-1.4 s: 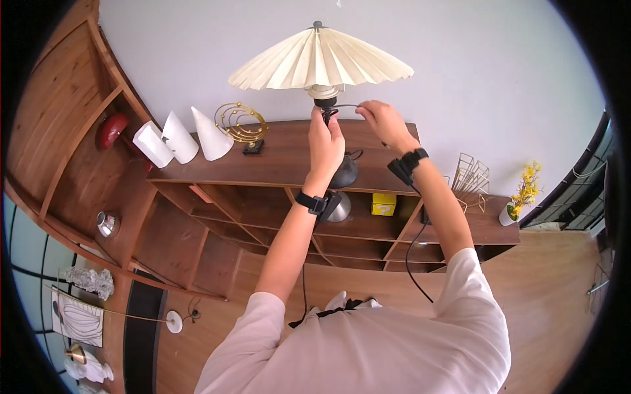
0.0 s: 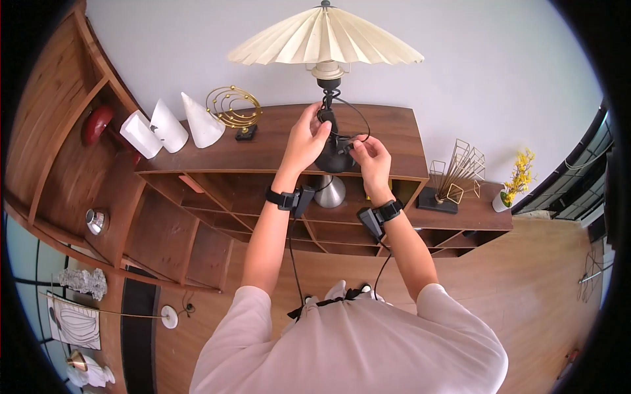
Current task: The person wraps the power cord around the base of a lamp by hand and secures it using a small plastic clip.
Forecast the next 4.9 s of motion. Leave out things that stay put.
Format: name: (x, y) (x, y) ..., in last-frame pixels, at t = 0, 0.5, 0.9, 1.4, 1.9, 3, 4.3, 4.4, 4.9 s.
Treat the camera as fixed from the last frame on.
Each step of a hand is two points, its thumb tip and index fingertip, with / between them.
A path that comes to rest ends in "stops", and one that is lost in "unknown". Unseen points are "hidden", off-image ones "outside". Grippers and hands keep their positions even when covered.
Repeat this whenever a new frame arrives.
left hand: (328, 122)/(323, 106) (331, 158)/(328, 150) (335, 156)/(331, 148) (336, 153)/(332, 148) (335, 158)/(337, 149) (327, 168)/(333, 155) (328, 110)/(307, 91) (343, 105)/(330, 92) (349, 82)/(343, 99)
right hand: (356, 143)/(357, 138) (355, 141)/(355, 137) (353, 142)/(354, 139) (352, 141)/(353, 139) (352, 139)/(353, 137) (348, 140)/(357, 137) (384, 138)/(387, 150) (385, 137)/(387, 149) (389, 138)/(403, 153)

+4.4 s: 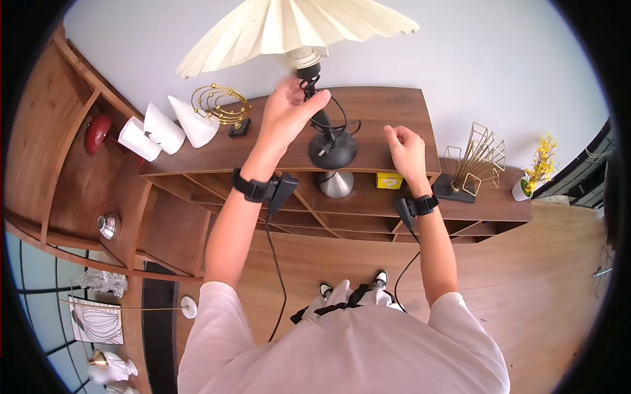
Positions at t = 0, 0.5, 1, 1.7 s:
left hand: (327, 96)/(314, 80) (332, 67)/(328, 88) (329, 72)/(322, 92) (327, 73)/(324, 89)
right hand: (387, 126)/(391, 140) (391, 127)/(408, 144) stops

